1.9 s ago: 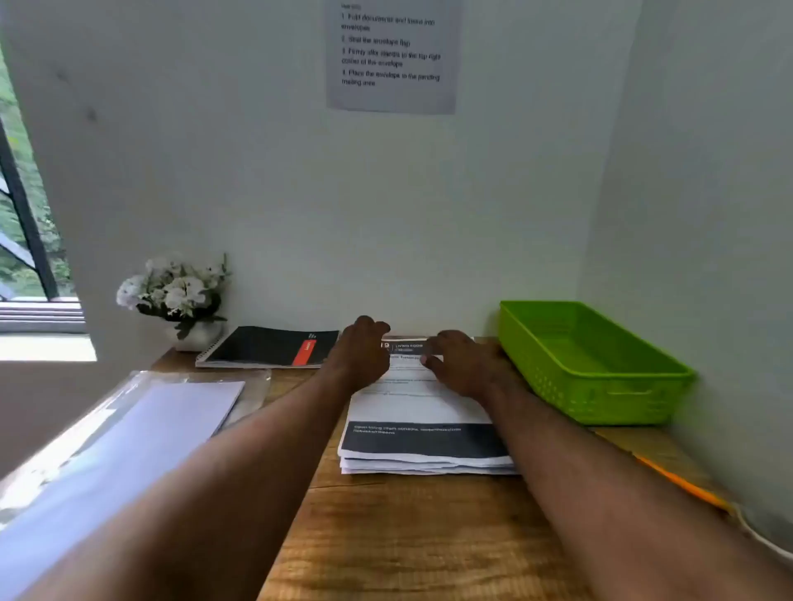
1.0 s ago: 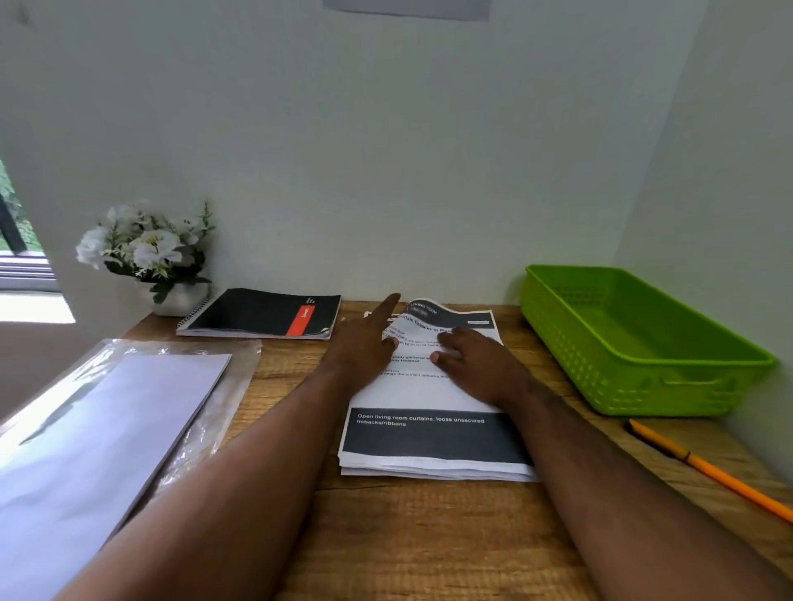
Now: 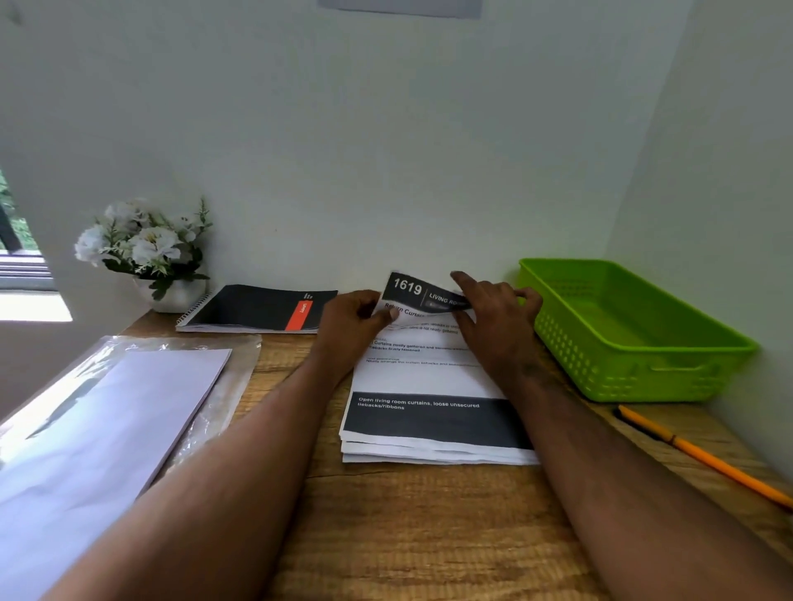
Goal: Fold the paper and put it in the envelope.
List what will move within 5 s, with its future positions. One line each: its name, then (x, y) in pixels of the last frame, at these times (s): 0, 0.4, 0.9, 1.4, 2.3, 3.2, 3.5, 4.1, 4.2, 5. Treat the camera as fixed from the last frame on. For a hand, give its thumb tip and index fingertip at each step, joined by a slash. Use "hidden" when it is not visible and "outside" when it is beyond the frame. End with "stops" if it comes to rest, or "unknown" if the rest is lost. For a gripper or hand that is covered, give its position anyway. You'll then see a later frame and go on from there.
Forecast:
printed paper sheet numbered 1619: (428, 362) (426, 366) (421, 379) (427, 387) (435, 384) (423, 384) (422, 384) (425, 365) (426, 367) (425, 374)
left hand: (397, 310)/(396, 307) (361, 312)/(375, 306) (370, 312)/(393, 311) (409, 336)/(412, 333) (424, 341)/(428, 329) (394, 323)/(394, 321) (403, 332)/(394, 322) (397, 316)/(396, 323) (403, 323)/(400, 332) (417, 344)/(414, 324)
right hand: (460, 310)/(458, 273) (449, 341)/(468, 273) (411, 354)/(423, 333) (426, 344)/(421, 334) (452, 328)/(451, 325) (442, 340)/(439, 327) (442, 339)/(437, 326) (445, 325)/(440, 325) (446, 335)/(439, 332) (428, 342)/(419, 329)

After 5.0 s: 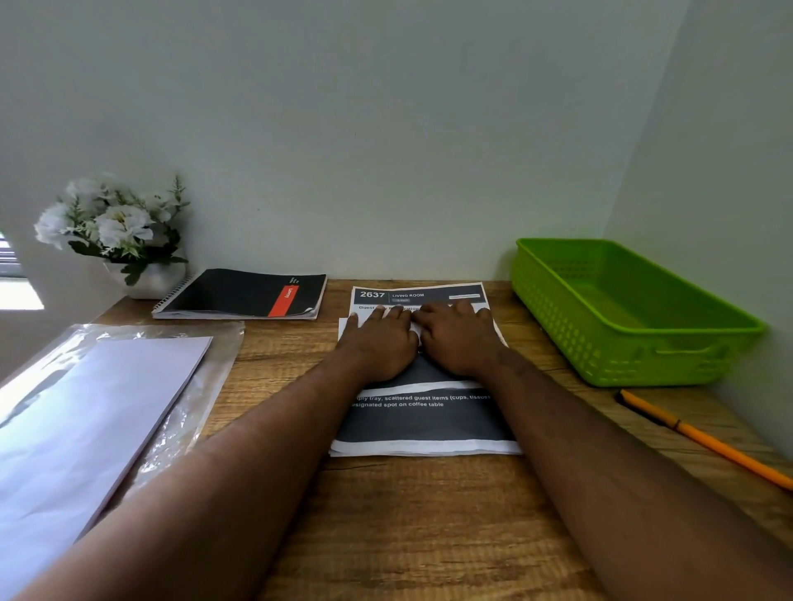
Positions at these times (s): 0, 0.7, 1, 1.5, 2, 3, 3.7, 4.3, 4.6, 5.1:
printed paper sheet numbered 1619: (419, 359) (426, 354) (417, 350) (410, 351) (418, 321) (414, 330) (416, 331) (394, 330) (398, 331) (406, 312)
left hand: (411, 328)/(407, 308) (414, 327)/(414, 306) (383, 326)/(369, 311) (385, 310)/(377, 303) (389, 287)/(384, 305) (406, 325)/(408, 304) (408, 325)/(412, 304) (346, 314)/(347, 298) (367, 309)/(372, 287) (375, 281)/(378, 292)
right hand: (422, 326)/(413, 312) (432, 325)/(427, 309) (434, 325)/(428, 307) (424, 327)/(425, 305) (439, 308)/(427, 304) (424, 328)/(419, 312) (421, 326)/(419, 312) (426, 326)/(421, 314) (424, 326)/(423, 299) (432, 317)/(425, 315)

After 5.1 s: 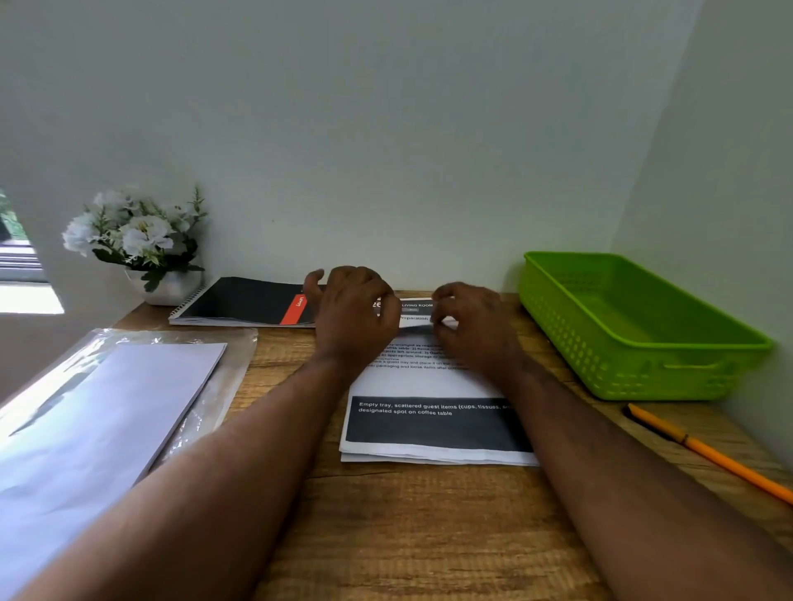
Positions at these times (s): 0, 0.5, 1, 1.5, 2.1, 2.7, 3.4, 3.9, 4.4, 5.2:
printed paper sheet numbered 1619: (416, 322) (416, 337) (412, 342) (382, 350) (410, 356) stops
white envelope: (99, 434) (99, 434) (99, 434) (99, 434) (60, 458) (107, 395) (318, 271) (318, 303) (327, 301) (331, 287)
left hand: (386, 292)/(389, 302) (411, 335)/(409, 314) (405, 343)/(382, 315) (338, 334)/(336, 328) (220, 399)/(175, 400) (167, 350)/(156, 357) (221, 262)/(241, 265) (279, 289)/(269, 280) (305, 295)/(287, 276) (288, 254)/(350, 260)
right hand: (440, 328)/(434, 325) (416, 338)/(409, 323) (422, 339)/(450, 314) (405, 326)/(426, 291) (284, 424)/(288, 373) (285, 417)/(288, 376) (422, 271)/(401, 272) (383, 350)/(386, 292) (401, 319)/(401, 288) (412, 308)/(408, 305)

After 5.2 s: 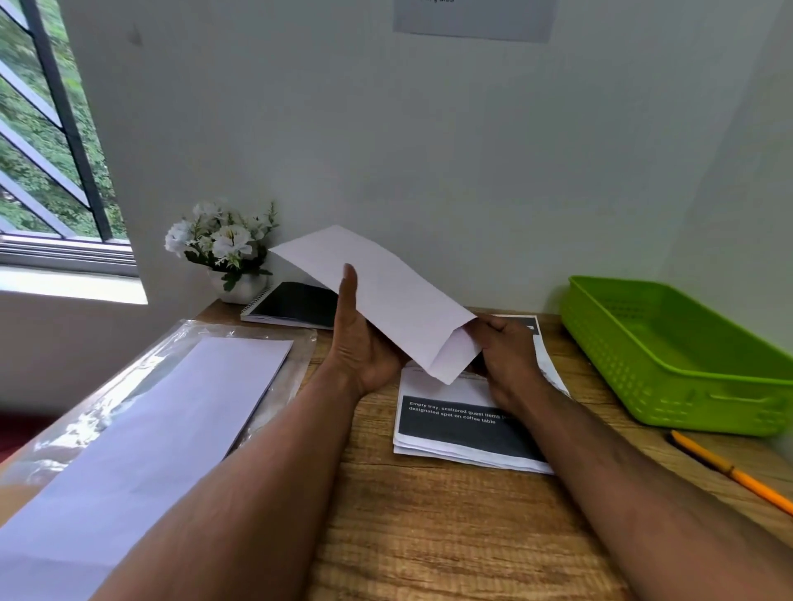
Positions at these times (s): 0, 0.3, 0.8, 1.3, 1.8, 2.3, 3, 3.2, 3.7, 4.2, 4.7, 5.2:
printed paper sheet numbered 1619: (461, 364) (461, 364) (461, 364) (461, 364) (461, 364) (452, 348) (488, 307) (493, 313) (473, 328) (450, 349) (429, 341) (439, 331)
white envelope: (382, 297) (374, 310) (355, 312) (366, 312) (363, 289) (331, 300) (338, 300) (335, 300) (337, 300) (331, 300) (335, 302) (372, 301)
left hand: (358, 265)/(408, 273) (334, 265)/(386, 277) (325, 268)/(380, 284) (326, 267)/(386, 282) (352, 271)/(401, 284) (323, 271)/(364, 276) (312, 275)/(363, 280) (309, 274)/(360, 280) (316, 274)/(367, 281) (319, 276)/(368, 286) (320, 272)/(367, 280) (347, 269)/(408, 285)
right hand: (460, 321)/(456, 318) (444, 328)/(444, 333) (390, 372)/(392, 328) (378, 406)/(381, 349) (379, 393)/(387, 307) (458, 372)/(462, 344) (521, 291)/(518, 282) (514, 298)/(514, 289) (491, 309)/(488, 297) (475, 297)/(470, 286) (450, 331)/(442, 296) (421, 335)/(438, 290)

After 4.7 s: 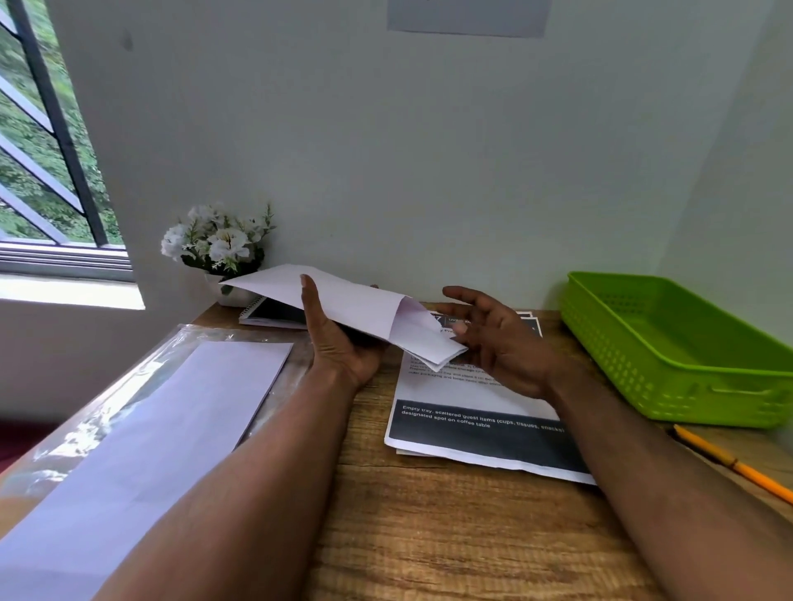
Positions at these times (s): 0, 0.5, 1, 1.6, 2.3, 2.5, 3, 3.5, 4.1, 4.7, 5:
white envelope: (335, 304) (371, 302) (440, 315) (455, 342) (456, 353) (461, 353) (461, 343) (487, 280) (451, 376) (458, 375) (461, 374)
left hand: (318, 274)/(366, 280) (345, 270)/(407, 285) (409, 289)/(424, 303) (440, 367)/(434, 369) (420, 396)/(421, 391) (417, 397)/(418, 391) (480, 410)/(472, 397) (413, 264)/(419, 272) (369, 349)/(364, 334) (470, 376)/(444, 338) (467, 377)/(445, 342)
right hand: (450, 331)/(441, 296) (422, 335)/(437, 290) (430, 421)/(413, 352) (447, 386)/(441, 380) (479, 410)/(484, 408) (495, 414)/(503, 412) (490, 406)/(493, 404) (516, 317)/(543, 274) (521, 370)/(524, 334) (478, 382)/(476, 346) (474, 385)/(474, 348)

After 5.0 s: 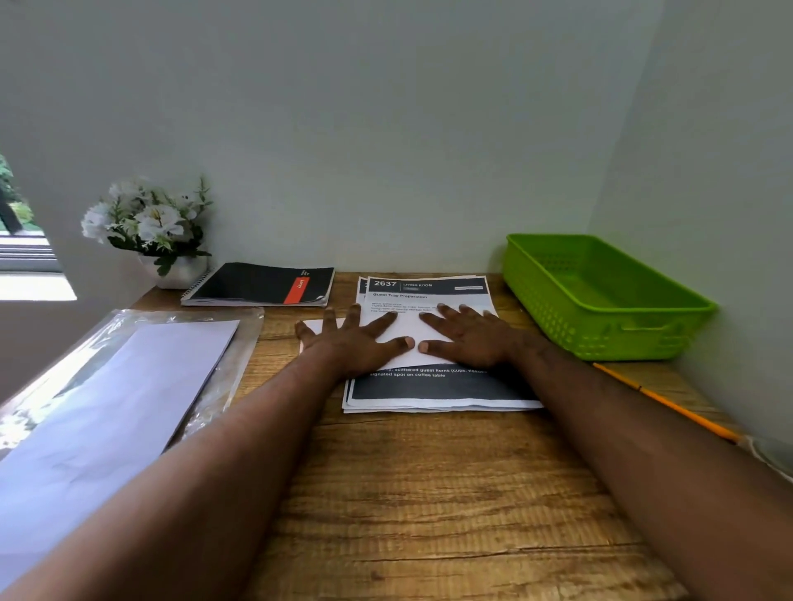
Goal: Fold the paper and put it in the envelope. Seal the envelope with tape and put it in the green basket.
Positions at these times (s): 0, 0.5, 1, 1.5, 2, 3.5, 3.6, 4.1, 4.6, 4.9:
white envelope: (409, 337) (401, 356) (398, 349) stops
roll of stamp-patterned tape: (771, 456) (768, 459) (765, 462) (434, 299) (381, 302) (284, 312) stops
small piece of stamp-patterned tape: hidden hidden hidden hidden hidden (446, 294) (459, 292) (475, 317) (472, 323) (474, 325)
left hand: (413, 339)/(393, 308) (525, 344)/(536, 304) (694, 457)/(687, 385) (456, 343)/(431, 272) (396, 330)/(383, 273) (402, 340)/(405, 305) (408, 349)/(414, 332) (467, 330)/(452, 334) (465, 344)/(468, 308) (465, 341)/(471, 306)
right hand: (421, 345)/(422, 312) (530, 348)/(524, 322) (745, 476)/(709, 403) (421, 317)/(428, 260) (395, 292)/(393, 270) (451, 291)/(451, 289) (465, 288)/(464, 284) (477, 316)/(475, 314) stops

